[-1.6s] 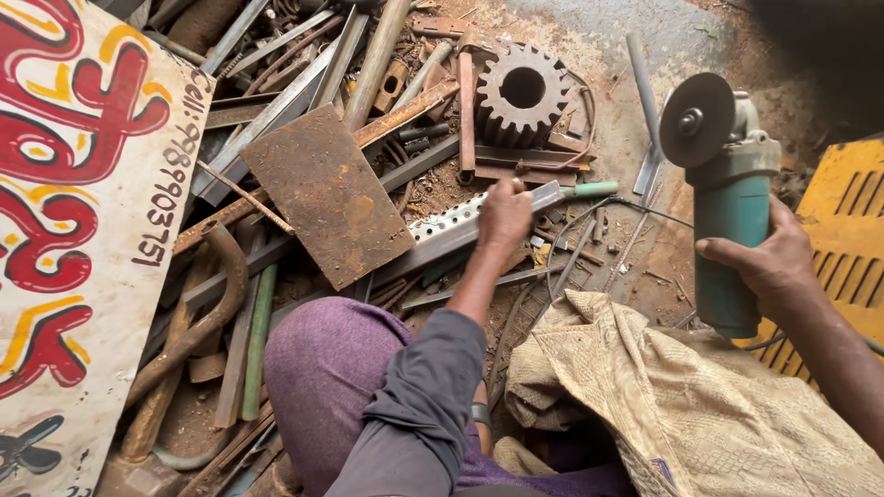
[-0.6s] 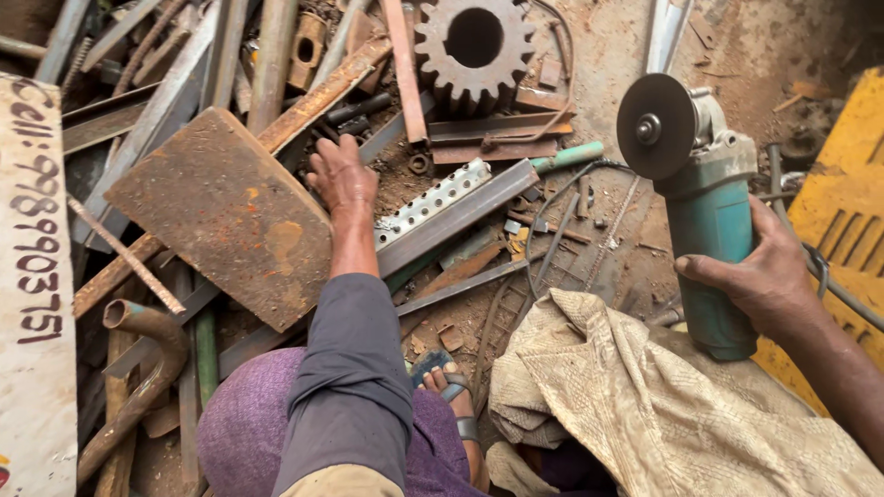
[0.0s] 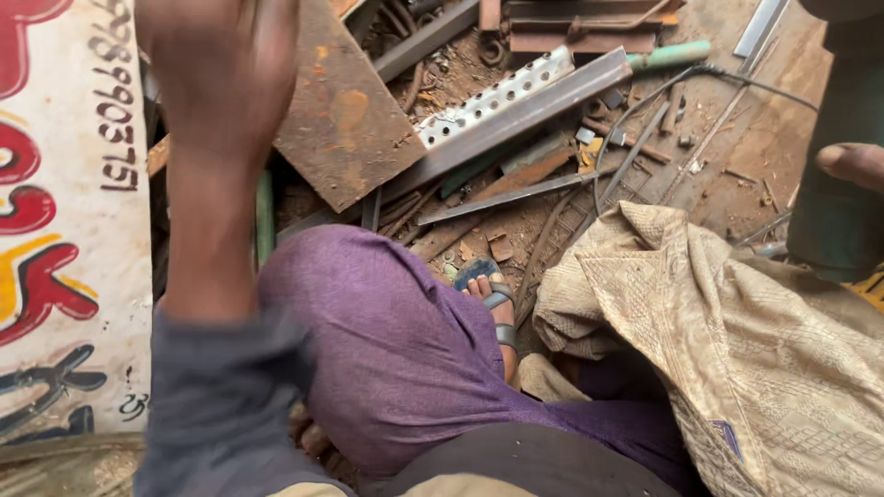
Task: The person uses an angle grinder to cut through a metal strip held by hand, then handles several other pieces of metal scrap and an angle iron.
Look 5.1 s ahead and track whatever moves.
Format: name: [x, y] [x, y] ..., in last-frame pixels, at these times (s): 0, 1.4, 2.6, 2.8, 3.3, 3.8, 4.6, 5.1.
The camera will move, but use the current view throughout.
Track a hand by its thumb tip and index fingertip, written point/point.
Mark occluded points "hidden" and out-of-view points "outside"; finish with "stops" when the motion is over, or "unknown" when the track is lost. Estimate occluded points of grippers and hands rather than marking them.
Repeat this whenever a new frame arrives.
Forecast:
teal angle grinder: [849, 117] hidden outside outside outside outside [864, 106] [867, 105]
grey angle iron piece: hidden [365, 263] [498, 196] [503, 193] [501, 191] [583, 104] outside outside
dark grey angle iron piece: [514, 195] [514, 195] [514, 195] [514, 195] [524, 175] [592, 106] [359, 11] [343, 2]
left hand: [281, 13]/outside [358, 270]/[360, 269] [507, 206]/[507, 177] [505, 199]/[510, 177] [506, 197]/[514, 187] [572, 132]/[561, 118] [348, 32]/[316, 8] [337, 16]/outside
right hand: [736, 180]/[775, 122] [791, 122]/[800, 90] [865, 193]/outside [860, 195]/outside [835, 196]/outside [841, 194]/outside [800, 173]/outside [796, 173]/outside

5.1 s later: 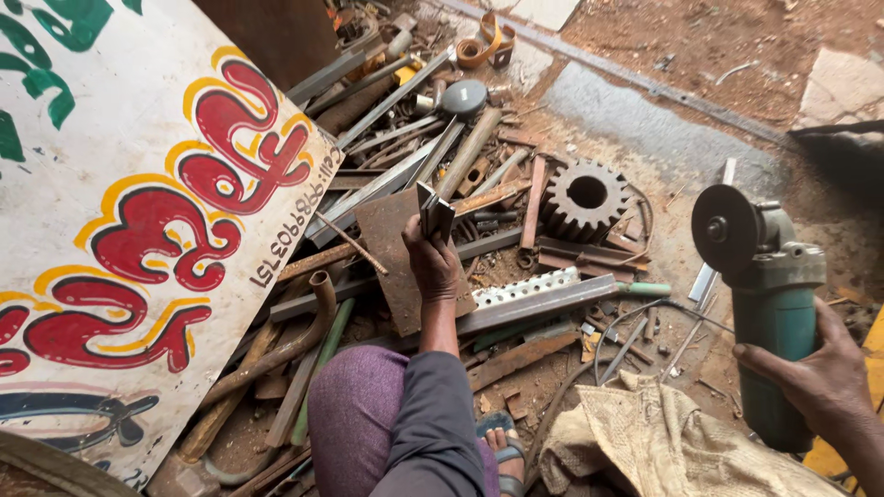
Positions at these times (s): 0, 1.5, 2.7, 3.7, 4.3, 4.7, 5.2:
teal angle grinder: [771, 315] [750, 310] [725, 316] [779, 304] [775, 306] [778, 304] [776, 322]
grey angle iron piece: [425, 211] [606, 316] [606, 276] [570, 247] [579, 251] [577, 242] [569, 242]
dark grey angle iron piece: [441, 221] [612, 296] [616, 270] [586, 241] [596, 248] [594, 240] [587, 240]
left hand: [436, 227]/[418, 214] [594, 293]/[590, 298] [597, 261]/[607, 268] [556, 236]/[572, 235] [570, 235]/[589, 232] [604, 255]/[585, 223] [599, 263]/[592, 238]
right hand: [741, 357]/[798, 305] [721, 356]/[759, 309] [699, 366]/[744, 308] [749, 347]/[781, 307] [747, 346]/[775, 310] [749, 345]/[780, 308] [748, 359]/[802, 321]

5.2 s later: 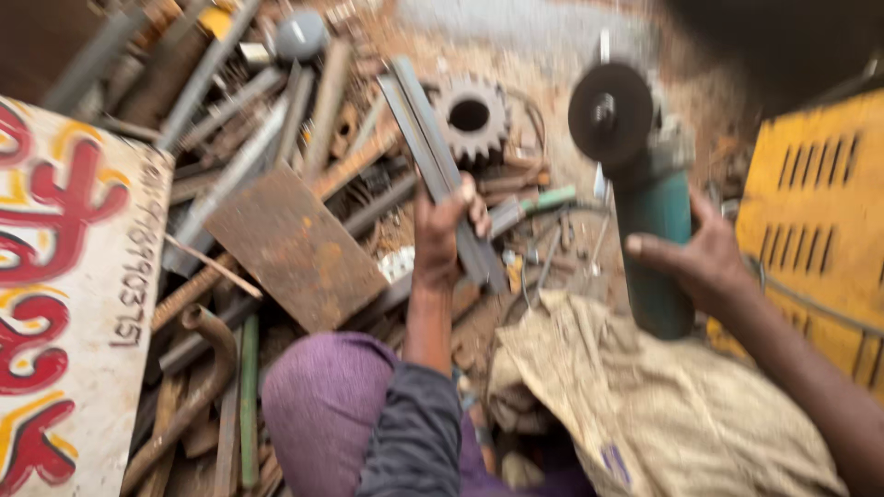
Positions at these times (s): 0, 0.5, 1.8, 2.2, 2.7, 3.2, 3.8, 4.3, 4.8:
teal angle grinder: [649, 200] [661, 211] [640, 229] [644, 231] [667, 228] [631, 254] [585, 277] stops
grey angle iron piece: [435, 177] [470, 179] [500, 203] [501, 201] [461, 186] [434, 176] [450, 196] [458, 202] [459, 201]
dark grey angle iron piece: [450, 171] [471, 184] [496, 219] [497, 217] [467, 192] [430, 178] [462, 199] [470, 205] [471, 203]
left hand: [471, 192]/[459, 165] [481, 220]/[480, 189] [473, 249]/[485, 207] [471, 249]/[484, 203] [470, 210]/[474, 178] [449, 175]/[410, 140] [472, 186]/[458, 187] [479, 196]/[460, 190] [480, 194]/[464, 191]
right hand: [629, 246]/[673, 191] [637, 259]/[703, 189] [629, 278]/[664, 204] [629, 278]/[664, 206] [649, 276]/[695, 206] [630, 302]/[646, 225] [601, 327]/[589, 250] [598, 329]/[581, 250] [594, 327]/[579, 250]

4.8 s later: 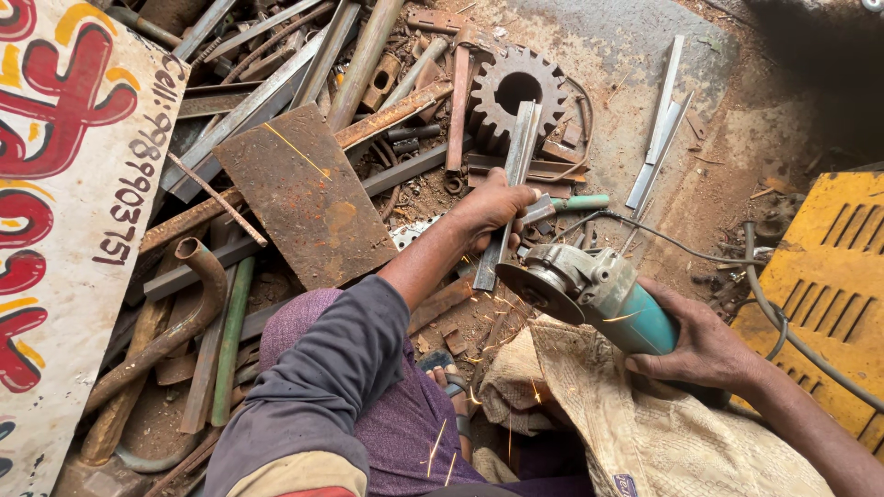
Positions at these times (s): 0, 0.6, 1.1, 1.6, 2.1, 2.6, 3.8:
teal angle grinder: [622, 306] [670, 300] [688, 295] [698, 292] [664, 271] [652, 270] [648, 262]
grey angle iron piece: [507, 196] [480, 155] [411, 112] [506, 222] [516, 221] [508, 227] [502, 228]
dark grey angle iron piece: [512, 196] [486, 146] [467, 146] [466, 126] stops
left hand: [533, 194]/[514, 186] [494, 147]/[481, 134] [444, 122]/[396, 82] [519, 235]/[506, 215] [520, 240]/[506, 219] stops
right hand: [628, 364]/[627, 276] [665, 358]/[696, 280] [674, 346]/[713, 278] [684, 337]/[724, 276] [655, 307]/[690, 256] [647, 304]/[673, 251] [644, 300]/[667, 247]

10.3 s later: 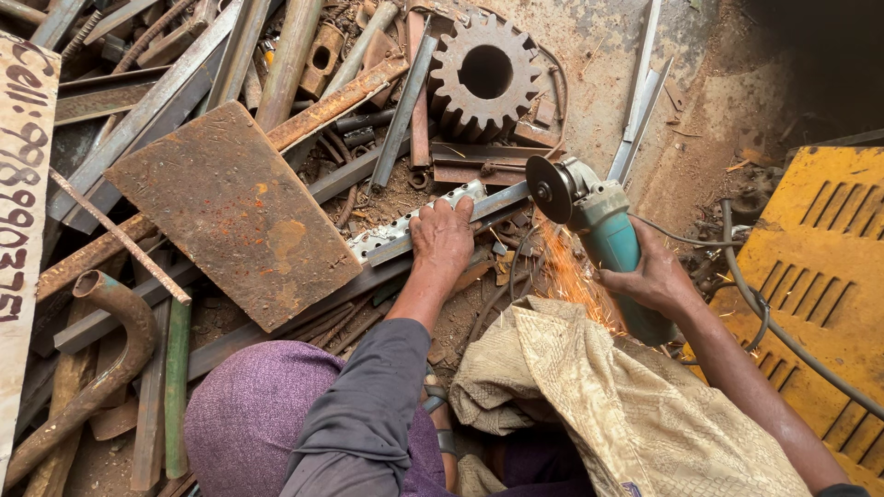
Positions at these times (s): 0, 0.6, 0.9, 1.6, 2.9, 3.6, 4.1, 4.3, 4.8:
left hand: [467, 218]/[465, 205] [467, 221]/[464, 205] [461, 215]/[463, 202] [466, 204]/[458, 205] [463, 210]/[465, 201] [465, 226]/[458, 215] [450, 230]/[475, 207] [454, 235]/[476, 205] [459, 231]/[477, 203]
right hand: [600, 280]/[630, 216] [600, 278]/[627, 209] [600, 275]/[629, 204] [603, 278]/[628, 209] [603, 279]/[627, 208] [617, 277]/[653, 206] [608, 286]/[642, 224] [607, 287]/[632, 223] [605, 289]/[629, 226]

